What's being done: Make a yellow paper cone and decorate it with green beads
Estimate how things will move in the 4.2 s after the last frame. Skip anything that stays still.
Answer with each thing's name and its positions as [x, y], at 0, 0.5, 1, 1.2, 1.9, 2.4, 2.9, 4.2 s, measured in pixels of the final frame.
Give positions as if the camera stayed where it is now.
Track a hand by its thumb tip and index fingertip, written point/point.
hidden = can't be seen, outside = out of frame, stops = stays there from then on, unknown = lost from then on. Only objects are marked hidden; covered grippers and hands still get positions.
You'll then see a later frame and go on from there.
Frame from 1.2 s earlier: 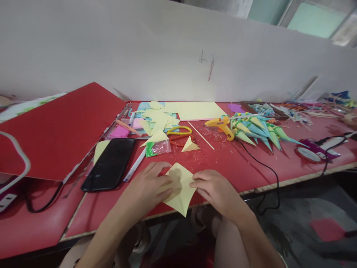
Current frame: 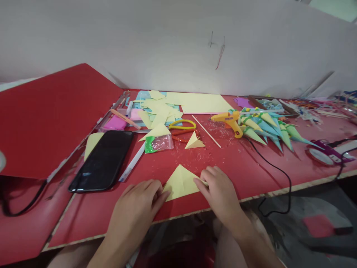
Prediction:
yellow paper square: [181, 183] [181, 183] [181, 177] [181, 176] [180, 181] stops
left hand: [168, 189]/[157, 204] [158, 195]/[170, 187] [182, 221]/[193, 193] [193, 229]/[198, 191] [161, 231]/[174, 197] [144, 225]/[158, 204] [144, 221]/[158, 204] [167, 197]/[162, 180]
right hand: [196, 177]/[203, 187] [197, 176]/[203, 186] [195, 175]/[201, 183] [194, 174]/[200, 182] [195, 172]/[200, 181] [196, 172]/[198, 176] [179, 204]/[165, 201] [189, 190]/[188, 166]

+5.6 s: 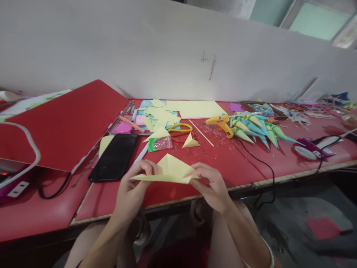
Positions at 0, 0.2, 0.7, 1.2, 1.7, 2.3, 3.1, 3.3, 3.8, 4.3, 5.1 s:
yellow paper square: [170, 171] [172, 170] [173, 166] [174, 162] [173, 169] [174, 170] [161, 182] [162, 183] [164, 181] [165, 180] [164, 183]
left hand: [154, 172]/[149, 180] [158, 176]/[157, 174] [169, 171]/[169, 177] [172, 172]/[171, 184] [170, 179]/[169, 184] [170, 180]/[174, 179] [174, 184]/[175, 192] [177, 184]/[176, 195] [175, 180]/[176, 190] [174, 179]/[176, 187] [176, 181]/[174, 192]
right hand: [188, 180]/[186, 184] [191, 174]/[192, 179] [183, 177]/[191, 182] [177, 172]/[176, 170] [175, 180]/[173, 175] [172, 180]/[168, 178] [173, 188]/[167, 189] [178, 177]/[179, 182] [182, 173]/[189, 178] [188, 168]/[187, 165] [180, 177]/[181, 179]

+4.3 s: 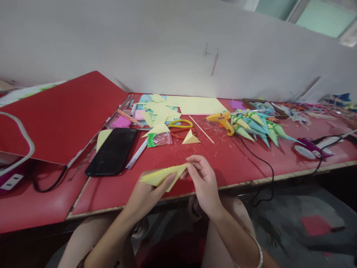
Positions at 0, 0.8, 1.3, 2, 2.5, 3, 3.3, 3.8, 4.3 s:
yellow paper square: [163, 176] [162, 179] [162, 179] [164, 175] [167, 179] [168, 181] [166, 181] [173, 173] [173, 168]
left hand: [173, 175]/[175, 183] [175, 177]/[173, 188] [173, 174]/[174, 184] [172, 172]/[166, 188] [172, 173]/[166, 193] [173, 173]/[168, 190] [176, 177]/[174, 193] [180, 182]/[172, 196] [165, 170]/[159, 186]
right hand: [188, 164]/[186, 161] [179, 173]/[180, 176] [179, 174]/[180, 177] [178, 172]/[182, 177] [180, 171]/[179, 172] [176, 183]/[173, 171] [178, 180]/[174, 174] [187, 168]/[182, 169] [181, 175]/[182, 174]

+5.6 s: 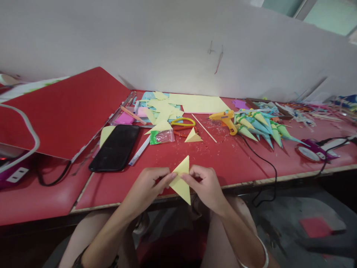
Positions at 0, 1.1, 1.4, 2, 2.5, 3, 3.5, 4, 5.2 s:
yellow paper square: [182, 181] [181, 171] [184, 168] [181, 174] [182, 173] [183, 177] [182, 173] [183, 168] [173, 170]
left hand: [175, 174]/[162, 189] [177, 175]/[169, 193] [180, 176]/[173, 191] [178, 174]/[168, 194] [177, 173]/[172, 198] [178, 174]/[179, 197] [179, 177]/[184, 195] [184, 179]/[183, 196] [179, 177]/[173, 198]
right hand: [181, 174]/[195, 186] [182, 174]/[182, 175] [183, 172]/[185, 170] [185, 172]/[185, 162] [184, 171]/[184, 185] [184, 182]/[174, 175] [183, 174]/[188, 179] [183, 173]/[187, 166] [179, 174]/[178, 194]

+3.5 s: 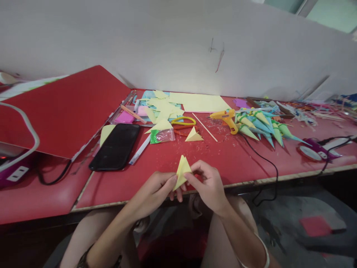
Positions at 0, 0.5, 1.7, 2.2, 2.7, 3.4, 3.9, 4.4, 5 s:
yellow paper square: [182, 172] [183, 167] [174, 170] [171, 164] [166, 156] [161, 154] [162, 152] [164, 152] [169, 141]
small folded yellow paper triangle: [194, 136] [194, 136] [194, 136] [194, 136] [190, 140] [173, 158] [176, 151] stops
thin wooden stick: [205, 127] [205, 127] [205, 127] [205, 127] [205, 127] [205, 127] [205, 127] [202, 129] [184, 155]
left hand: [179, 176]/[184, 194] [185, 178]/[183, 195] [179, 176]/[173, 198] [173, 166]/[170, 191] [168, 160]/[174, 176] [163, 155]/[173, 171] [164, 156]/[165, 170] [167, 157]/[166, 173] [167, 144]/[167, 159]
right hand: [184, 173]/[188, 179] [184, 172]/[187, 165] [179, 173]/[178, 193] [178, 169]/[173, 181] [195, 138]/[190, 138] [188, 159]/[174, 157] [188, 124]/[184, 122] [201, 135]/[204, 132] [199, 138]/[190, 139]

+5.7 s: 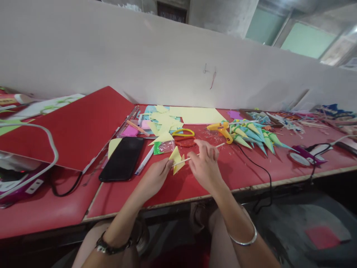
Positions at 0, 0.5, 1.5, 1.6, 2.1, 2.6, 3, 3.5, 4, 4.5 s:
yellow paper square: [176, 158] [180, 164] [185, 171] [188, 175] [184, 171] [188, 169] [188, 169] [191, 170] [185, 172] [180, 171]
thin wooden stick: [198, 155] [201, 160] [199, 166] [201, 170] [199, 172] [201, 172] [203, 172] [203, 172] [203, 172] [200, 171]
left hand: [175, 161]/[170, 173] [179, 172]/[177, 181] [179, 179]/[180, 180] [179, 178]/[176, 182] [178, 170]/[171, 188] [178, 174]/[177, 171] [176, 177]/[180, 176] [182, 178]/[184, 179] [180, 173]/[181, 173] [171, 163]/[176, 160]
right hand: [191, 159]/[187, 158] [181, 168]/[183, 174] [181, 176]/[180, 177] [182, 176]/[180, 178] [179, 176]/[176, 180] [186, 174]/[187, 183] [185, 174]/[187, 184] [187, 177]/[188, 187] [183, 177]/[182, 184] [179, 173]/[171, 171]

